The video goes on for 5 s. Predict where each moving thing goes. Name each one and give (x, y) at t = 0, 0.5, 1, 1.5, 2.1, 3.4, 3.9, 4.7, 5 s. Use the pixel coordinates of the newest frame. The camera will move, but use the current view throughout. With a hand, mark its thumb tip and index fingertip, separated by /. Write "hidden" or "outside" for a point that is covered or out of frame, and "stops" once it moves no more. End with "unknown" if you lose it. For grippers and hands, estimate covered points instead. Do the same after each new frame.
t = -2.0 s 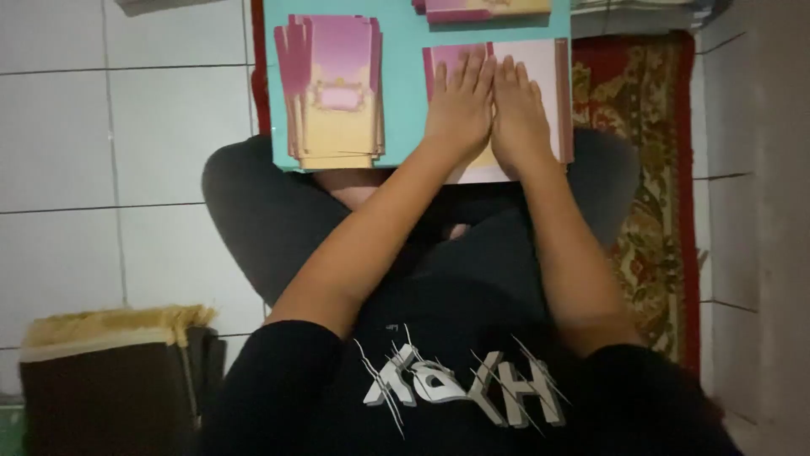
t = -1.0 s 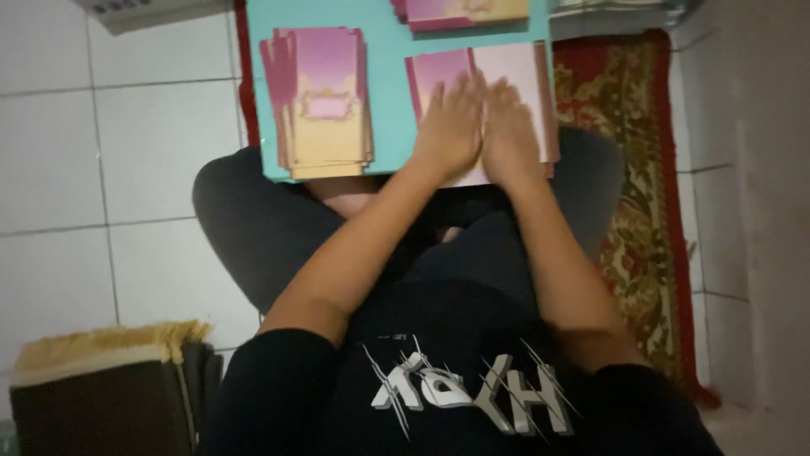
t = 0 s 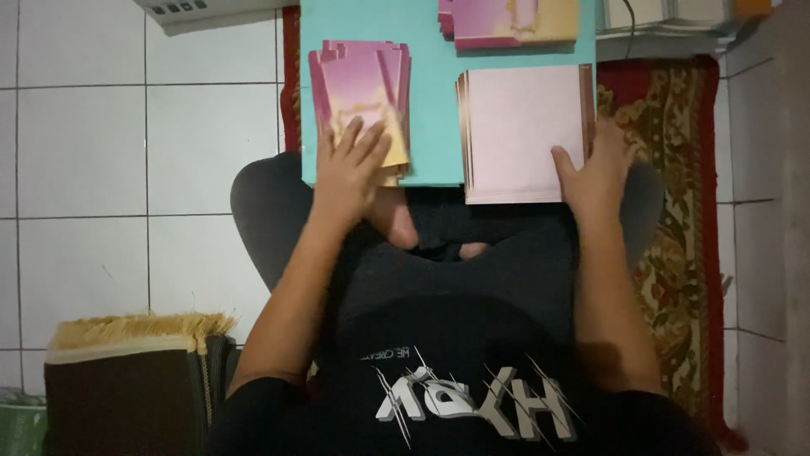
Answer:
pink and yellow invitation card: (526, 133) (526, 131) (531, 133) (520, 131) (524, 122) (487, 122) stops
left hand: (395, 168)/(393, 136) (523, 156)/(528, 114) (538, 145)/(528, 116) (524, 150)/(533, 115) (518, 134)/(531, 123) (523, 116)/(517, 78) (517, 116)/(511, 75) (509, 116)/(505, 75) (513, 105)/(503, 65)
right hand: (558, 142)/(600, 113) (559, 151)/(599, 135) (570, 162)/(597, 123) (522, 179)/(543, 131) (518, 192)/(548, 149) (528, 145)/(532, 108) (529, 155)/(532, 120) (520, 101)/(523, 64) (527, 159)/(530, 122)

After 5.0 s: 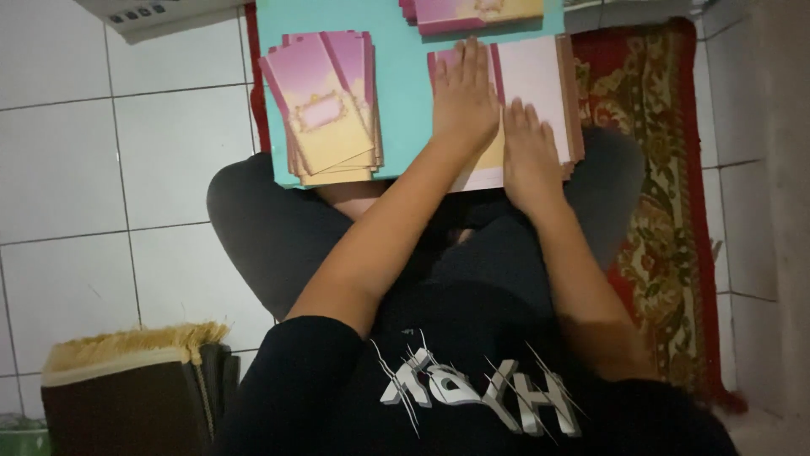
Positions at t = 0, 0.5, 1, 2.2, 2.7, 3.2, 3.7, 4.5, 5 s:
pink and yellow invitation card: (467, 108) (469, 104) (469, 105) (477, 107) (471, 98) (472, 95) stops
left hand: (492, 89)/(478, 47) (504, 83)/(495, 42) (492, 101)/(481, 57) (492, 103)/(488, 63) (505, 99)/(504, 54) (504, 88)/(497, 44) (505, 84)/(497, 36) (501, 95)/(499, 56) (510, 91)/(504, 39)
right hand: (509, 145)/(510, 107) (509, 125)/(512, 89) (510, 129)/(509, 91) (501, 94)/(499, 52) (511, 128)/(513, 92) (505, 86)/(514, 51) (524, 152)/(522, 109) (511, 108)/(513, 70) (516, 137)/(520, 99)

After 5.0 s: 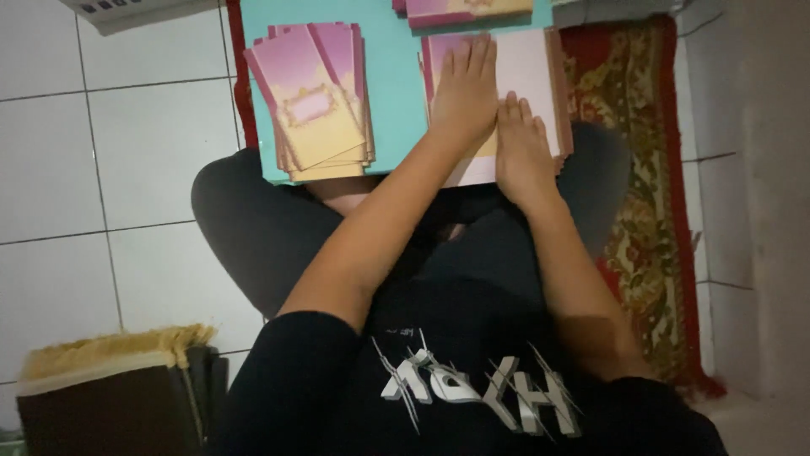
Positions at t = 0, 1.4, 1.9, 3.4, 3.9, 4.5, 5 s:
pink and yellow invitation card: (463, 96) (452, 110) (357, 112) (328, 112) stops
pink and yellow invitation card: (525, 67) (525, 67) (525, 67) (471, 104) (465, 103) stops
left hand: (495, 92)/(487, 42) (482, 167)/(484, 116) (365, 173)/(384, 137) (446, 107)/(436, 52) (485, 114)/(481, 70) (493, 83)/(485, 41) (492, 98)/(489, 59)
right hand: (502, 138)/(505, 101) (508, 134)/(493, 112) (503, 125)/(503, 104) (497, 155)/(489, 122) (505, 114)/(495, 72) (500, 124)/(503, 85) (499, 122)/(501, 83)

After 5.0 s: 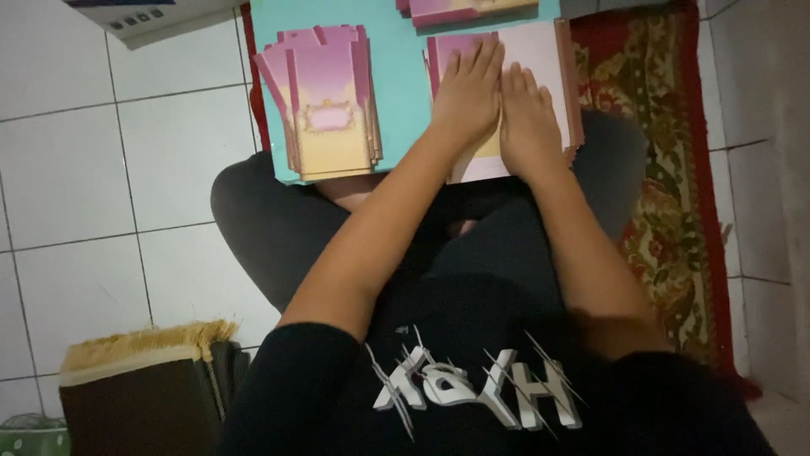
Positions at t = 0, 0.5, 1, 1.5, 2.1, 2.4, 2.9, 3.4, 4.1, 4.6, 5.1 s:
pink and yellow invitation card: (468, 98) (466, 96) (468, 82) (459, 112) (327, 105) (320, 94) stops
pink and yellow invitation card: (535, 53) (535, 53) (535, 53) (535, 53) (535, 53) (507, 88) (510, 86) (467, 86) (475, 79) stops
left hand: (500, 86)/(497, 44) (494, 107)/(499, 66) (495, 93)/(497, 52) (494, 165)/(500, 105) (375, 144)/(373, 110) (481, 120)/(484, 86) (500, 109)/(504, 61) (492, 102)/(491, 57) (506, 71)/(503, 32) (502, 67)/(496, 31) (505, 57)/(500, 8)
right hand: (506, 111)/(509, 70) (509, 118)/(512, 80) (501, 53)/(502, 17) (518, 125)/(522, 89) (533, 124)/(541, 90) (569, 108)/(612, 84) (525, 131)/(522, 90) (513, 132)/(495, 95) (513, 67)/(515, 30) (518, 83)/(518, 42) (519, 121)/(517, 80)

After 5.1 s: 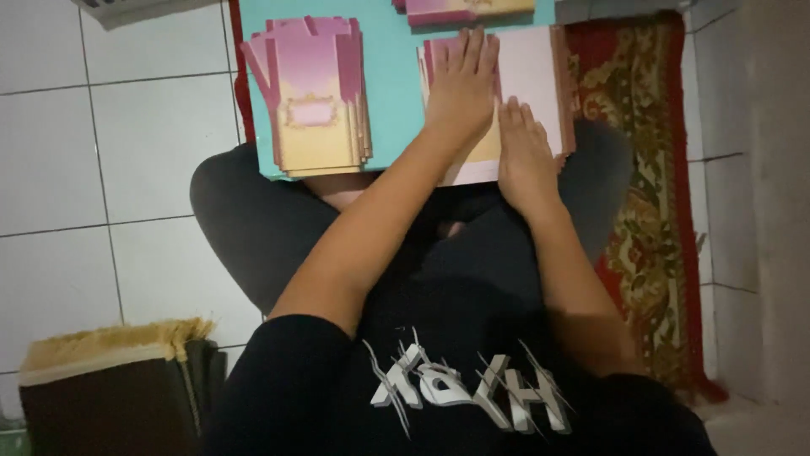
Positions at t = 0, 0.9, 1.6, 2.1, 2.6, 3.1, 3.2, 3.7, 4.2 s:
pink and yellow invitation card: (462, 100) (465, 111) (464, 105) (464, 104) (469, 113) (380, 132) (324, 111) stops
pink and yellow invitation card: (529, 70) (529, 70) (529, 70) (529, 70) (529, 70) (529, 70) (529, 70) (501, 117) (486, 120)
left hand: (494, 82)/(489, 36) (495, 91)/(487, 51) (489, 99)/(484, 62) (488, 98)/(479, 59) (493, 137)/(499, 99) (385, 170)/(393, 131) (356, 163)/(351, 122) (500, 149)/(502, 109) (487, 116)/(492, 98)
right hand: (507, 145)/(504, 106) (490, 86)/(496, 50) (507, 132)/(508, 92) (493, 82)/(495, 47) (505, 95)/(510, 58) (526, 97)/(519, 77) (546, 95)/(542, 71) (543, 147)/(581, 120) (499, 161)/(500, 131)

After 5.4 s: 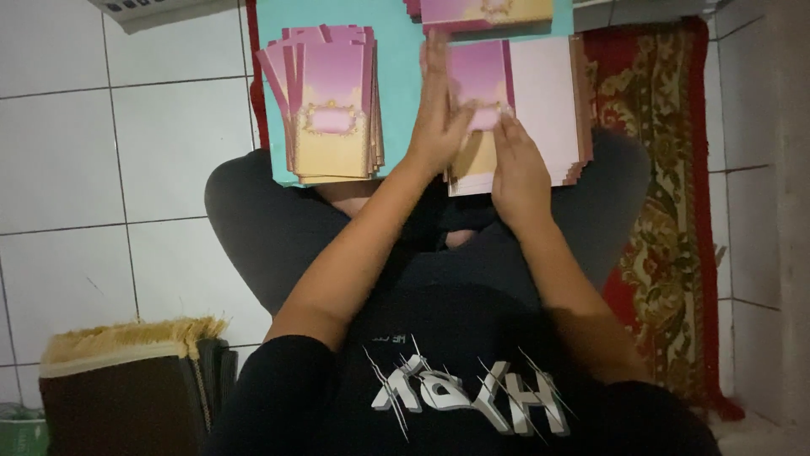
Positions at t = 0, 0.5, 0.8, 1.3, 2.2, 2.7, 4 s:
left hand: (469, 103)/(446, 42) (503, 105)/(505, 69) (508, 78)/(504, 28) (504, 81)/(501, 35) (501, 106)/(498, 65) (506, 96)/(501, 56) (511, 88)/(496, 42)
right hand: (500, 158)/(497, 122) (516, 120)/(509, 79) (524, 146)/(513, 95) (524, 151)/(524, 108) (515, 123)/(515, 81) (510, 79)/(511, 40) (531, 132)/(525, 89)

